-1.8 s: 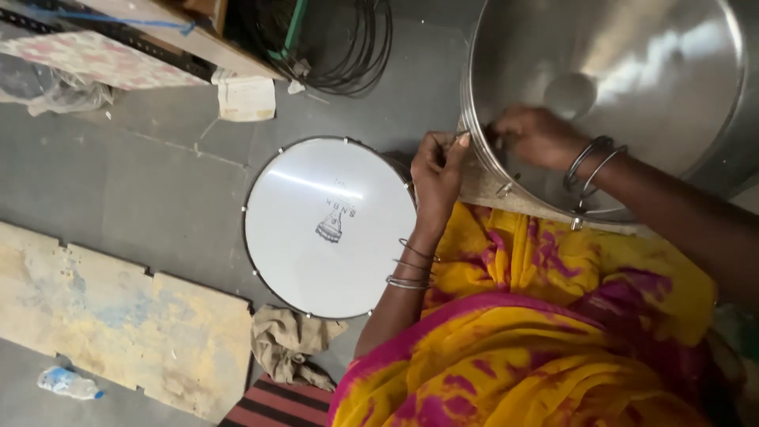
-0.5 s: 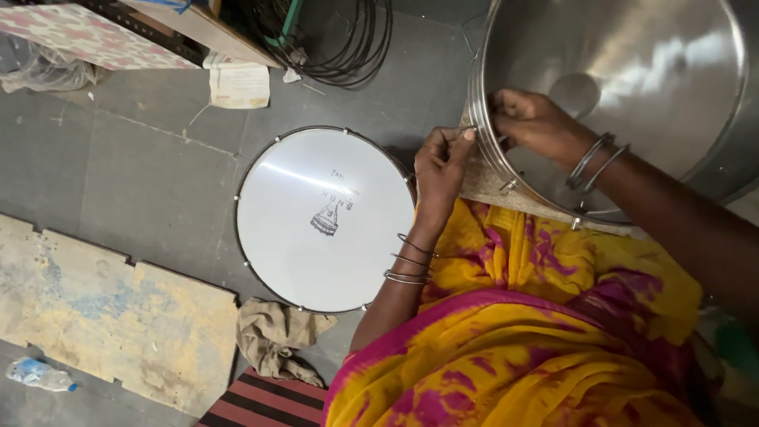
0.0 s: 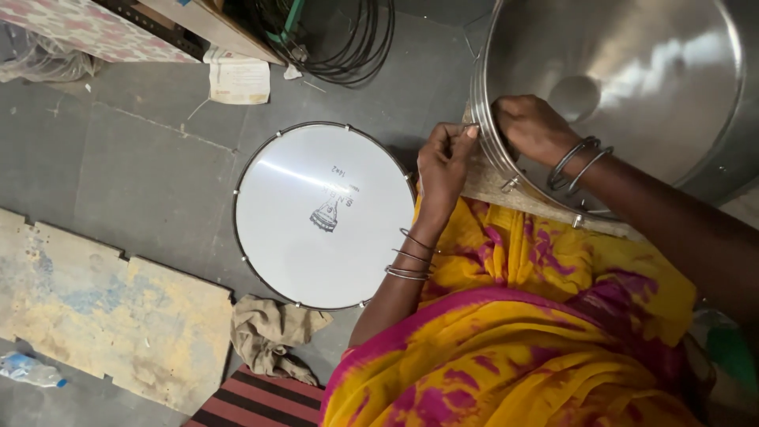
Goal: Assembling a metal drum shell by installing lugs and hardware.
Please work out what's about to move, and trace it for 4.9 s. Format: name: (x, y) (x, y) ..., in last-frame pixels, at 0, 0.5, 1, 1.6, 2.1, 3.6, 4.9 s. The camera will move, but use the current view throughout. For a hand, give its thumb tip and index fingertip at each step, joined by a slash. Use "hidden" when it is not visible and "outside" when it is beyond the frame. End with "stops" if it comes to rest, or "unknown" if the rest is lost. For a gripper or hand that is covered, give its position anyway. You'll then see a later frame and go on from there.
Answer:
steel drum shell: (612, 97) (607, 86) (624, 60) (607, 25) (590, 22) outside outside
left hand: (473, 131)/(472, 133) (473, 126)/(471, 129) (448, 168)/(448, 165) (717, 188)/(744, 153) (642, 149)/(659, 134) (618, 140)/(618, 127) (615, 157)/(620, 145)
right hand: (497, 122)/(499, 124) (519, 83)/(514, 95) outside (715, 203)/(706, 194) (717, 249)/(713, 247) (688, 257)/(682, 249) (724, 335)/(713, 320)

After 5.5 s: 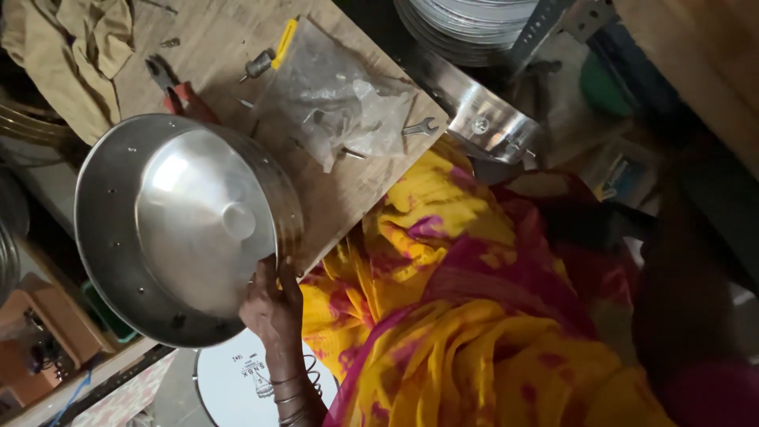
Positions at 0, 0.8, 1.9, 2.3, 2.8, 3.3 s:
steel drum shell: (186, 230) (186, 241) (173, 251) (176, 261) (165, 266) (158, 281)
green plastic tub: (607, 85) (607, 85) (607, 85) (609, 98) (612, 129) (584, 150)
left hand: (285, 260)/(276, 250) (275, 265)/(274, 259) (267, 269)/(262, 263) (269, 284)/(264, 283) (260, 291)/(255, 284) (255, 310)/(250, 299)
right hand: (633, 138)/(640, 119) (643, 136)/(681, 108) (608, 191)/(635, 165) (590, 182)/(610, 158) (586, 110)/(602, 87) (573, 126)/(582, 109)

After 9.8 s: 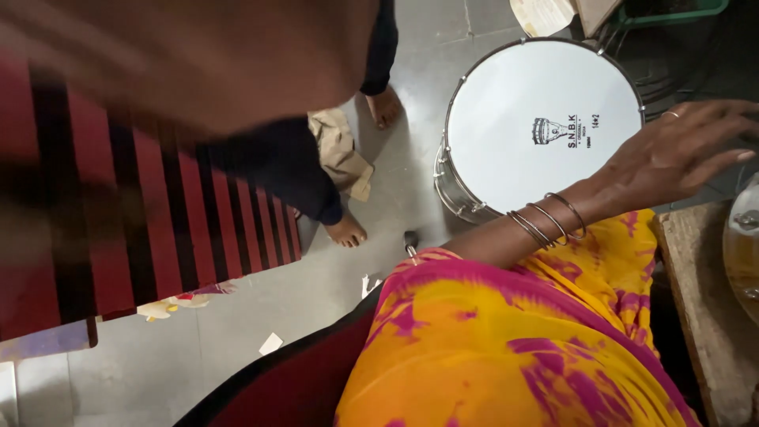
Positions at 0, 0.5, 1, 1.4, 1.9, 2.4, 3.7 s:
small metal bolt: hidden hidden hidden (745, 197) (751, 200) outside outside
left hand: (741, 162)/(755, 130) (746, 173)/(755, 146) (726, 169)/(742, 153) (740, 200)/(749, 186) (745, 204)/(752, 192) outside outside

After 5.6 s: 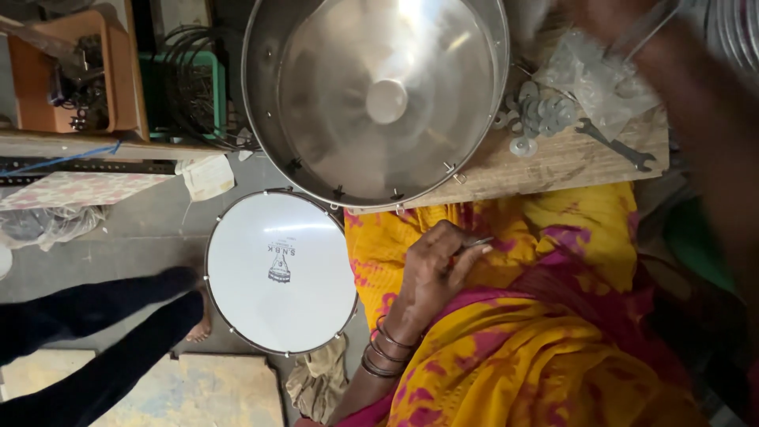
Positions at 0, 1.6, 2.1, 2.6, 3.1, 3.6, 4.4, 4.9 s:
small metal bolt: (477, 243) (476, 250) (458, 258) (448, 295) (432, 305) (415, 316) (432, 320) (443, 323)
single metal washer: (482, 241) (481, 249) (462, 256) (448, 293) (432, 303) (416, 313) (440, 315) (447, 323)
chrome drum lug: hidden hidden (595, 21) (515, 233) (465, 254) (473, 231) (467, 270) (467, 284)
left hand: (486, 249)/(477, 242) (485, 256)/(482, 249) (471, 266)/(467, 261) (479, 300)/(450, 266) (437, 306)/(432, 275) (436, 325)/(416, 303) (449, 324)/(434, 314) (454, 332)/(440, 321)

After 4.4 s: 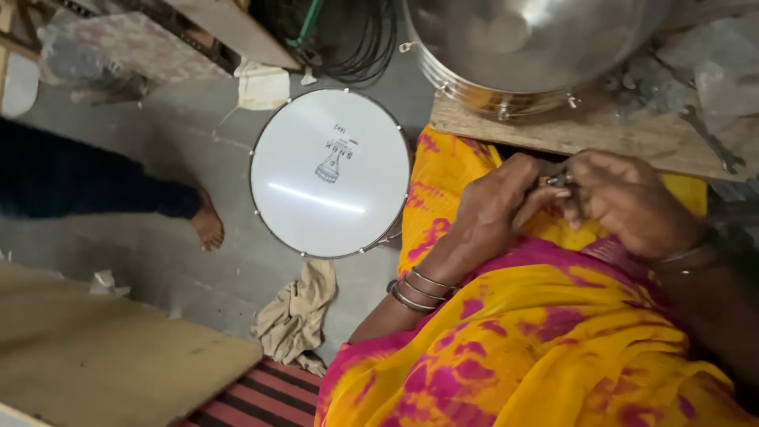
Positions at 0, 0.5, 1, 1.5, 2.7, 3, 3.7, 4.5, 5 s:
small metal bolt: (544, 183) (556, 187) (562, 187) (551, 190) (555, 188) stops
right hand: (585, 172)/(566, 178) (588, 187)/(577, 177) (587, 184)/(570, 177) (576, 193)/(567, 189) (589, 190)/(574, 180) (585, 195)/(576, 187) (584, 199)/(577, 185) (584, 188)/(574, 178) (580, 187)/(568, 190)

